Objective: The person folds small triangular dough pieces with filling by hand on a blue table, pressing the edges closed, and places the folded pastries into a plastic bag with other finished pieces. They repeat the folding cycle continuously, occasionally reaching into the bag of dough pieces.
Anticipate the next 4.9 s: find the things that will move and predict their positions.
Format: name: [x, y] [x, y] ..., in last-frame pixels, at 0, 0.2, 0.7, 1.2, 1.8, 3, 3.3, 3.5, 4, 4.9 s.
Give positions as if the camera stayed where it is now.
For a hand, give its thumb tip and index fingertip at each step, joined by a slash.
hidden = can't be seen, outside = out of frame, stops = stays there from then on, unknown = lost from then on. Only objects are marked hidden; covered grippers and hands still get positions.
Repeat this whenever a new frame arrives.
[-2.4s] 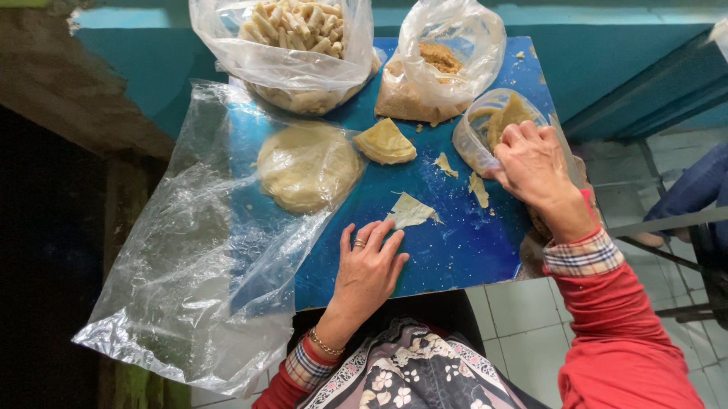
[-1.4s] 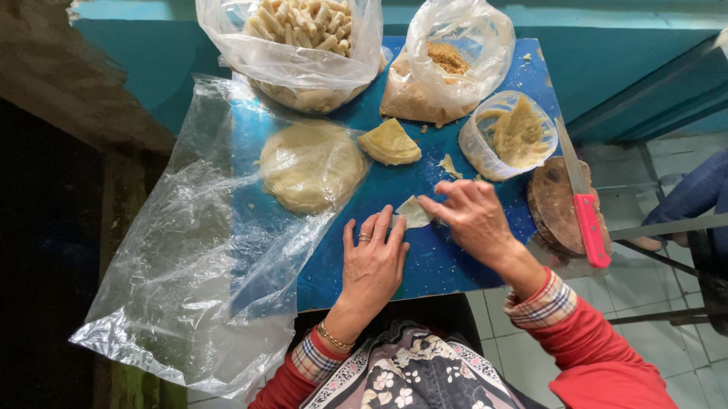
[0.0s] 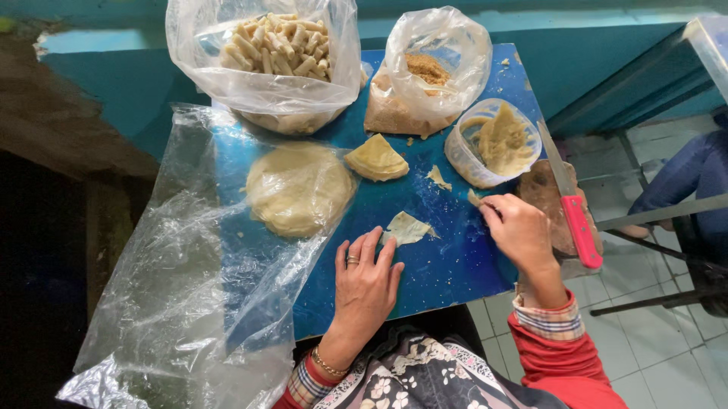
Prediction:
thin triangular dough wrapper: [407, 228] [407, 228] [407, 228] [407, 228] [394, 236] [406, 229] stops
small torn dough scrap: [473, 198] [468, 201] [408, 280] [422, 233] hidden hidden hidden hidden hidden hidden
left hand: [399, 265]/[392, 240] [396, 261]/[391, 240] [405, 285]/[402, 279] [386, 265]/[381, 262] [383, 261]/[379, 259] [395, 265]/[394, 250] [394, 262]/[392, 246] [396, 265]/[392, 248] [398, 263]/[394, 239] [393, 261]/[388, 241]
right hand: [484, 208]/[485, 202] [482, 208]/[474, 201] [416, 286]/[413, 276] [429, 237]/[426, 229] [396, 228]/[395, 224] [472, 119]/[470, 116] [425, 80]/[431, 78] [443, 85]/[442, 87] [428, 82]/[426, 77] [435, 74]/[433, 74]

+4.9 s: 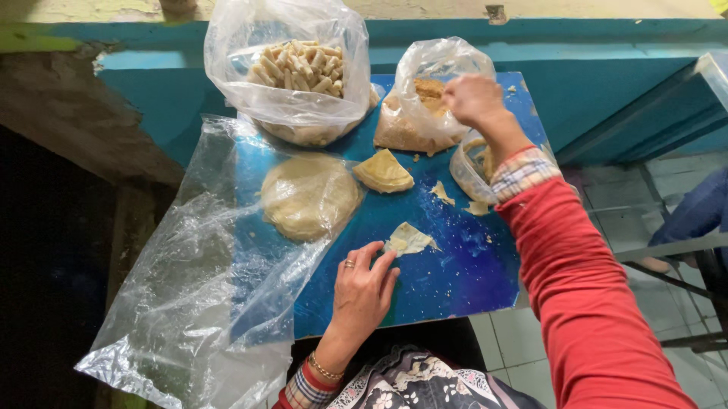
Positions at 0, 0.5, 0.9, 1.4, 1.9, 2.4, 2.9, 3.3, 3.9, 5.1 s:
thin triangular dough wrapper: [409, 240] [409, 240] [409, 240] [409, 240] [409, 240] [409, 240] [404, 237] [404, 236] [405, 236] [404, 254]
small pale plastic spoon: [437, 103] [458, 98] [424, 223] [414, 230] [429, 211] [430, 99] stops
left hand: [396, 272]/[392, 252] [396, 272]/[394, 253] [394, 260]/[395, 239] [397, 255]/[403, 237] [385, 260]/[388, 242] [382, 258]/[381, 242] [379, 239]/[377, 240] [378, 239]/[379, 238] [391, 237]/[392, 234] [396, 255]/[396, 257]
right hand: [447, 98]/[445, 98] [478, 98]/[480, 98] [447, 213]/[446, 210] [433, 227]/[430, 222] [457, 205]/[452, 202] [445, 101]/[448, 89] [421, 235]/[426, 231] [418, 236]/[423, 232] [416, 234]/[417, 227] [407, 257]/[410, 252]

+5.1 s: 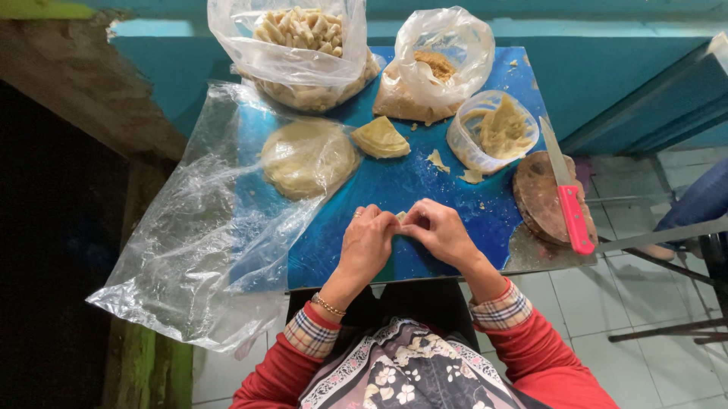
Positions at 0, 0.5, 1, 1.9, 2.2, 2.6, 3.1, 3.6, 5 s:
left hand: [393, 225]/[393, 226] [397, 238]/[396, 235] [396, 230]/[393, 229] [399, 215]/[400, 212] [398, 229]/[395, 228] [397, 227]/[394, 226] [397, 221]/[397, 220] [400, 214]/[394, 213] [384, 231]/[382, 233]
right hand: [404, 227]/[407, 222] [407, 234]/[407, 229] [406, 235]/[404, 229] [403, 232]/[405, 226] [404, 227]/[407, 224] [403, 232]/[405, 225] [407, 227]/[408, 214] [406, 227]/[405, 208] [404, 123]/[404, 121]

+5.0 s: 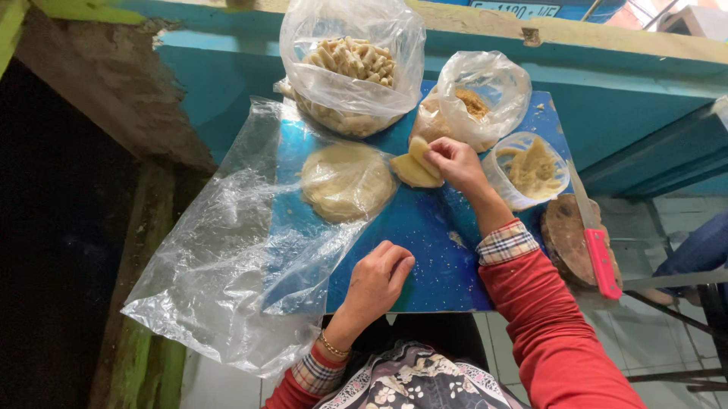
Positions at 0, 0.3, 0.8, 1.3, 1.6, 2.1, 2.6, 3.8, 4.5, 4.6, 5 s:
small bunch of triangular dough wrappers: [421, 153] [448, 146] [411, 230] [411, 249] [388, 236] [398, 239] [409, 242] [382, 242] [408, 248] stops
thin triangular dough wrapper: hidden hidden hidden hidden [464, 213] [429, 234] stops
left hand: [411, 259]/[408, 260] [405, 245]/[406, 239] [398, 239]/[416, 237] [406, 246]/[411, 240] [384, 243]/[388, 233] [391, 248]/[395, 233] [408, 255]/[410, 248] [374, 250]/[375, 235] [403, 262]/[414, 250] [404, 264]/[413, 251] [409, 266]/[415, 254]
right hand: [428, 152]/[427, 150] [451, 151]/[454, 146] [418, 249]/[421, 237] [434, 249]/[429, 242] [458, 229]/[458, 220] [478, 232]/[474, 217] [423, 259]/[427, 246] [438, 251]/[437, 242] [420, 267]/[424, 250] [419, 265]/[422, 248] [433, 264]/[430, 254]

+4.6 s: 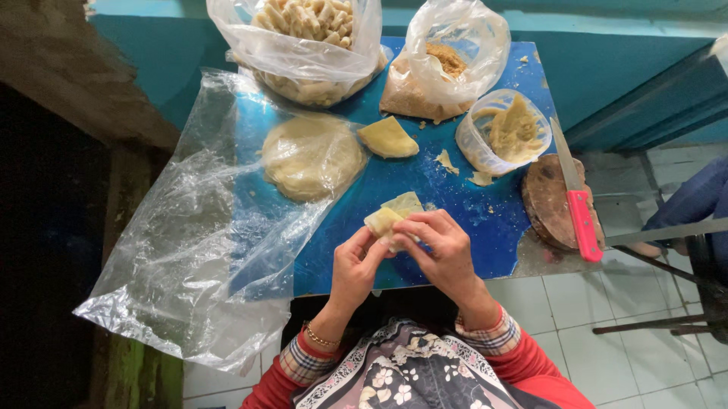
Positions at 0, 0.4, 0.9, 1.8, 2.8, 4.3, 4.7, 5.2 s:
small bunch of triangular dough wrappers: [383, 222] [387, 223] [358, 225] [378, 227] [347, 234] [391, 240] [447, 239] [455, 222]
thin triangular dough wrapper: hidden hidden [446, 209] [401, 224] [426, 217] hidden [380, 242] [380, 242]
left hand: [383, 238]/[392, 224] [388, 240]/[394, 227] [352, 231]/[357, 218] [383, 239]/[387, 233] [341, 235]/[348, 225] [376, 241]/[387, 235] [436, 245]/[444, 240] [433, 230]/[425, 226]
right hand: [397, 239]/[398, 222] [412, 236]/[409, 227] [452, 211]/[449, 203] [409, 245]/[408, 232] [429, 228]/[431, 223] [469, 215]/[460, 204] [462, 233]/[459, 215] [458, 211]/[456, 197]

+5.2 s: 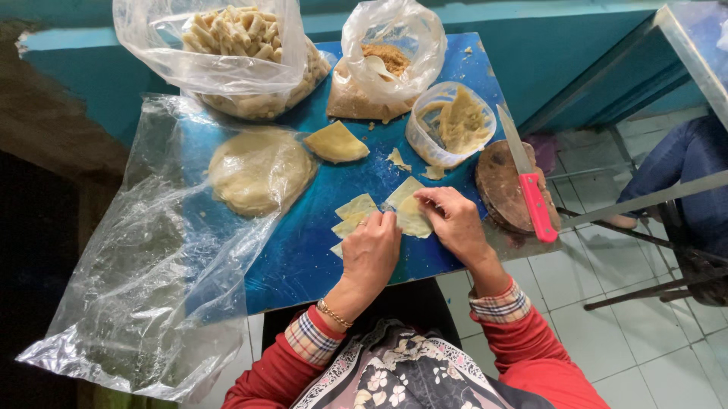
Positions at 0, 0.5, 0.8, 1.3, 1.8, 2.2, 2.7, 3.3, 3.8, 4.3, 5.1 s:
small pale plastic spoon: [377, 66] [377, 66] [377, 66] [377, 66] [377, 66] [377, 66] [377, 66] [377, 66] [383, 62] [395, 103] [418, 178]
left hand: [399, 229]/[391, 225] [406, 233]/[406, 217] [387, 240]/[389, 225] [402, 236]/[405, 219] [407, 235]/[406, 208] [407, 232]/[408, 205] [407, 233]/[407, 207] [408, 226]/[408, 204] [413, 227]/[407, 209] [414, 241]/[411, 219] [389, 221]/[392, 198]
right hand: [422, 206]/[418, 193] [451, 173]/[462, 148] [456, 164]/[458, 154] [447, 184]/[430, 176] [443, 191]/[414, 170] [452, 182]/[438, 167] [421, 224]/[418, 191] [418, 188]/[427, 166] [394, 66]/[401, 62] [388, 69]/[380, 69] [453, 174]/[448, 171]

